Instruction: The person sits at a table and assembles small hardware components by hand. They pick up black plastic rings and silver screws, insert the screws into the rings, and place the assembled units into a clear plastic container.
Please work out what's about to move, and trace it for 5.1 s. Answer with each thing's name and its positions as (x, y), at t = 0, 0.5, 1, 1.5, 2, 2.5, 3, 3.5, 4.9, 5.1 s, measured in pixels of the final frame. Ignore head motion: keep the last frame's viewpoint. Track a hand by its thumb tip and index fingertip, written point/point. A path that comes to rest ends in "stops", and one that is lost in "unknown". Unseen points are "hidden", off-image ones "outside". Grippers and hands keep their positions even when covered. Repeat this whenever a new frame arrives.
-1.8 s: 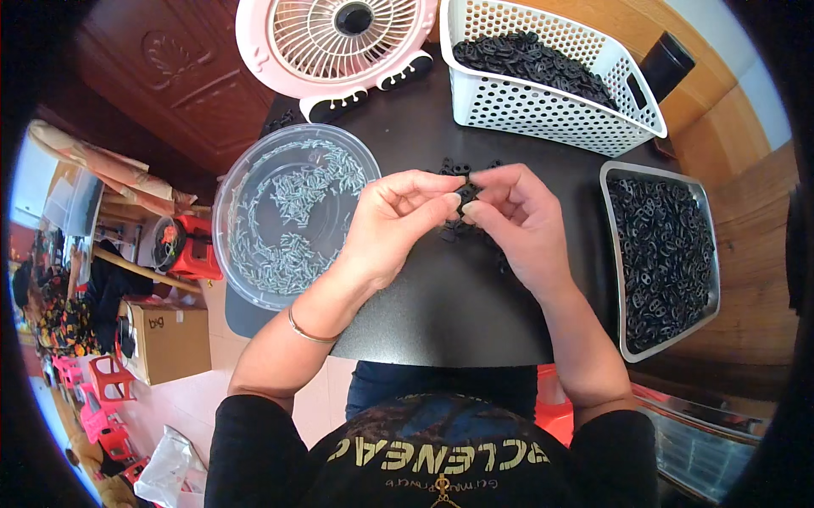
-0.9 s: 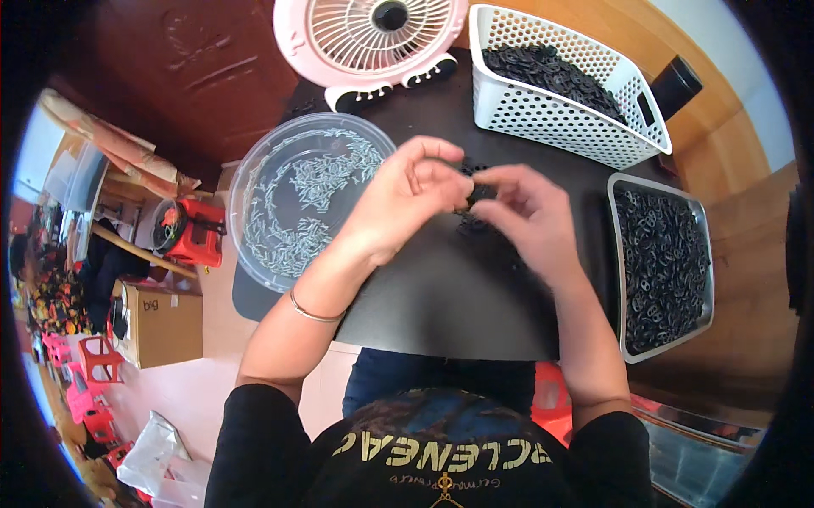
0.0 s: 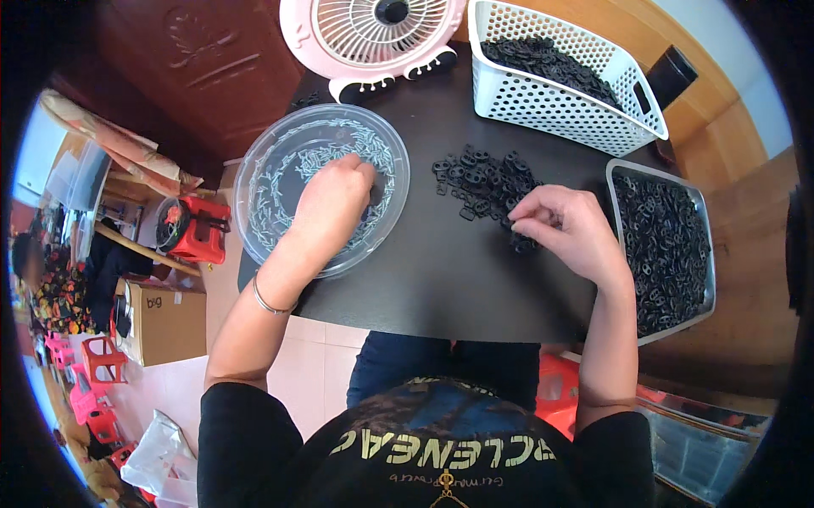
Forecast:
black plastic oval ring: hidden hidden (494, 165) (488, 177) (485, 180) (485, 176) (487, 169) (486, 172) (534, 149) (530, 151)
small silver pin: hidden (423, 168) (479, 168) (478, 179) (479, 184) (482, 180) (479, 169) (479, 173) hidden hidden
left hand: (363, 188)/(362, 184) (414, 174)/(407, 168) (475, 179)/(478, 165) (476, 189)/(474, 168) (477, 191)/(472, 161) (480, 184)/(469, 148) (477, 173)/(479, 183) (476, 180)/(475, 179) (492, 249)/(502, 239) (483, 210)/(486, 199)
right hand: (525, 224)/(524, 216) (518, 242)/(520, 230) (503, 171)/(500, 162) (500, 178)/(492, 169) (494, 186)/(488, 174) (493, 181)/(489, 168) (498, 175)/(491, 164) (493, 179)/(488, 169) (529, 153)/(530, 141) (527, 157)/(526, 144)

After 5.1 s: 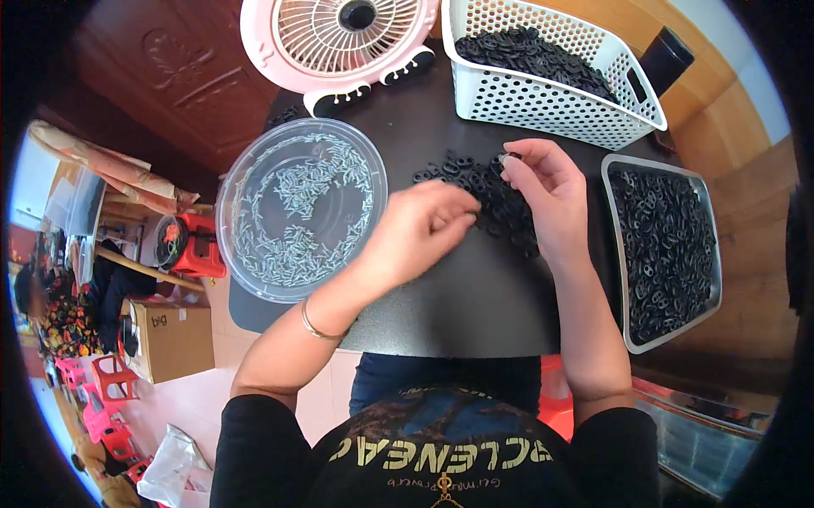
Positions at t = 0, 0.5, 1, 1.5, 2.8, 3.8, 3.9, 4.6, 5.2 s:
black plastic oval ring: (513, 156) (477, 179) (474, 182) (471, 183) (464, 202) (463, 196) (462, 196) (459, 198) (488, 135)
black plastic buckle frame: (476, 213) (458, 178) (462, 182) (463, 183) (462, 202) (461, 196) (460, 196) (456, 198) (485, 135)
left hand: (465, 223)/(469, 211) (447, 184)/(453, 159) (452, 188)/(457, 165) (454, 191)/(457, 168) (450, 193)/(452, 168) (446, 188)/(447, 166) (446, 187)/(447, 166) (442, 186)/(442, 165) (415, 165)/(420, 148)
right hand: (509, 163)/(507, 148) (484, 189)/(479, 170) (479, 190)/(478, 174) (478, 192)/(479, 174) (459, 221)/(460, 184) (458, 217)/(458, 180) (458, 218)/(458, 180) (451, 215)/(458, 185) (480, 147)/(486, 123)

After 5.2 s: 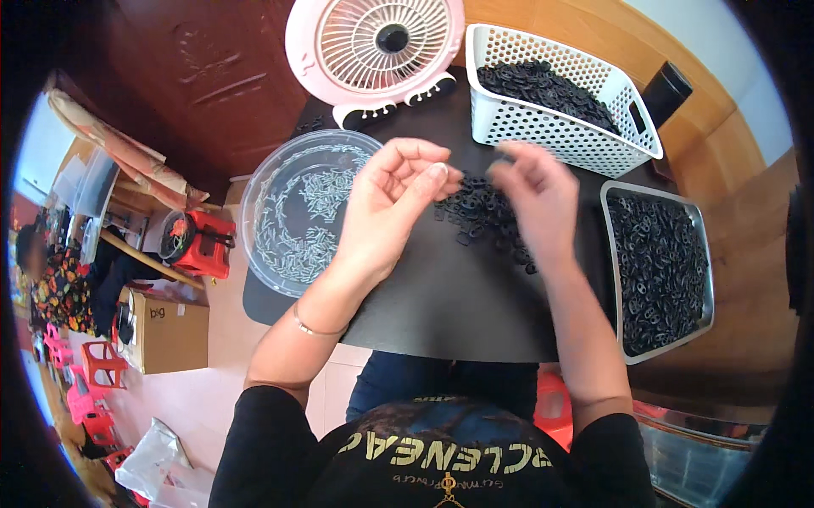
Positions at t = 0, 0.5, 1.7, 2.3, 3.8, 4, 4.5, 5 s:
black plastic oval ring: hidden hidden hidden hidden (501, 256) (498, 252) (484, 213) hidden
small silver pin: hidden hidden hidden (359, 212) (482, 203) (481, 222) (477, 216) (467, 212)
left hand: (444, 177)/(447, 163) (361, 492)/(424, 475) (341, 200)/(341, 198) (345, 215)/(355, 206) (472, 208)/(479, 198) (468, 227)/(473, 219) (469, 224)/(463, 217) (464, 220)/(455, 216)
right hand: (495, 167)/(501, 146) (549, 142)/(559, 111) (546, 256)/(545, 243) (544, 256)/(541, 244) (512, 263)/(510, 248) (506, 258)/(504, 243) (493, 219)/(487, 209) (505, 216)/(505, 199)

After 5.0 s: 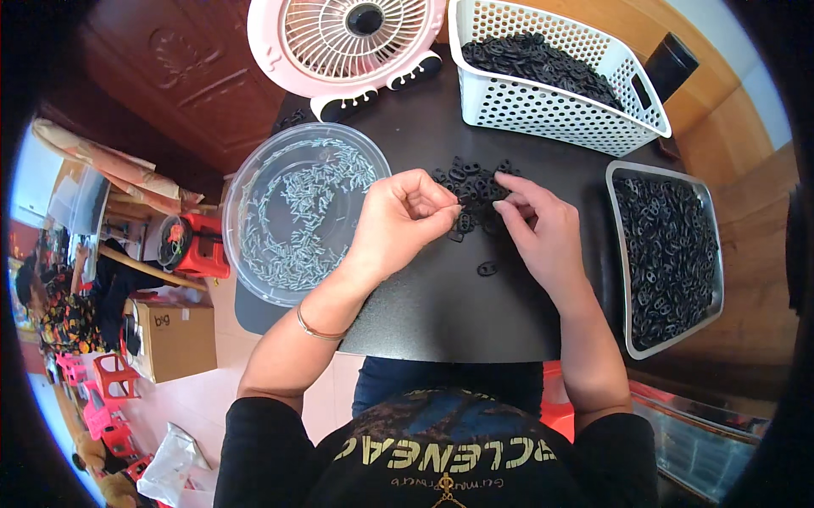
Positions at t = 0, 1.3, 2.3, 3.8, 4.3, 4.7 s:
black plastic oval ring: hidden (481, 211) (481, 208) (477, 219) (485, 213) (498, 199)
small silver pin: (459, 206) (471, 211) (474, 211) (474, 213) (486, 205) (496, 199)
left hand: (456, 214)/(446, 210) (463, 214)/(461, 202) (466, 216)/(465, 193) (467, 207)/(463, 232) (468, 219)/(466, 230) (465, 223)/(467, 205)
right hand: (502, 206)/(502, 188) (491, 213)/(489, 203) (486, 214)/(488, 210) (493, 220)/(491, 215) (501, 211)/(496, 200) (507, 200)/(501, 185)

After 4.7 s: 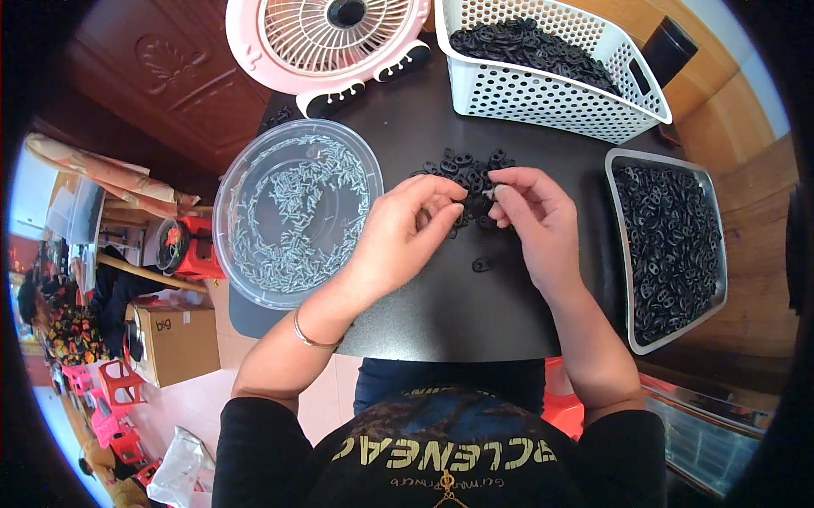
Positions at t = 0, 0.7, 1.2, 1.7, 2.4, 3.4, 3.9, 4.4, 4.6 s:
black plastic oval ring: (491, 192) (485, 199) (478, 199) stops
black plastic buckle frame: hidden (451, 224) (462, 202) (462, 196) (469, 202) (469, 197) (452, 185) stops
left hand: (457, 218)/(459, 200) (447, 233)/(456, 209) (457, 211)/(463, 190) (456, 204)/(460, 179) (462, 212)/(468, 187) (460, 207)/(464, 185) (447, 194)/(449, 172) stops
right hand: (500, 193)/(493, 177) (490, 198)/(489, 192) (488, 201)/(481, 190) (487, 210)/(485, 186) (485, 211)/(489, 194) stops

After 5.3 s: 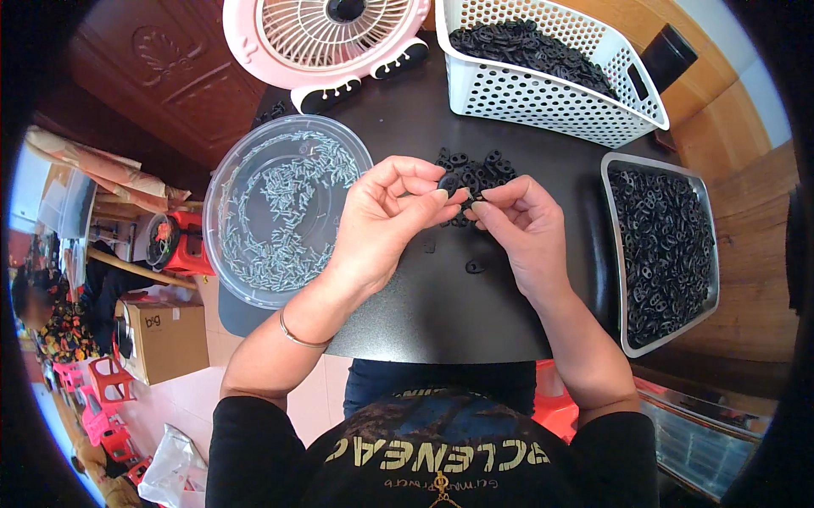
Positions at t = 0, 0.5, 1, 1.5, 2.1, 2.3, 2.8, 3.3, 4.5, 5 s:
black plastic oval ring: (474, 202) (479, 199) (476, 201) (474, 202) (474, 204) (472, 205) (470, 207) (470, 207) (469, 222) (467, 227)
black plastic buckle frame: (449, 184) (453, 185) (459, 190) (465, 196) (466, 200) (465, 201) (465, 205) (466, 205) (466, 222) (464, 227)
left hand: (440, 194)/(441, 173) (442, 193)/(443, 175) (447, 197)/(447, 179) (454, 206)/(456, 187) (455, 209)/(456, 192) (454, 209)/(456, 195) (454, 214)/(457, 200) (455, 215)/(458, 201) (454, 218)/(457, 191) (449, 223)/(453, 189)
right hand: (481, 208)/(487, 197) (485, 204)/(491, 194) (483, 208)/(489, 198) (481, 209)/(487, 200) (479, 212)/(485, 202) (479, 213)/(485, 203) (478, 216)/(483, 206) (478, 213)/(485, 209) (462, 238)/(465, 201) (456, 243)/(459, 209)

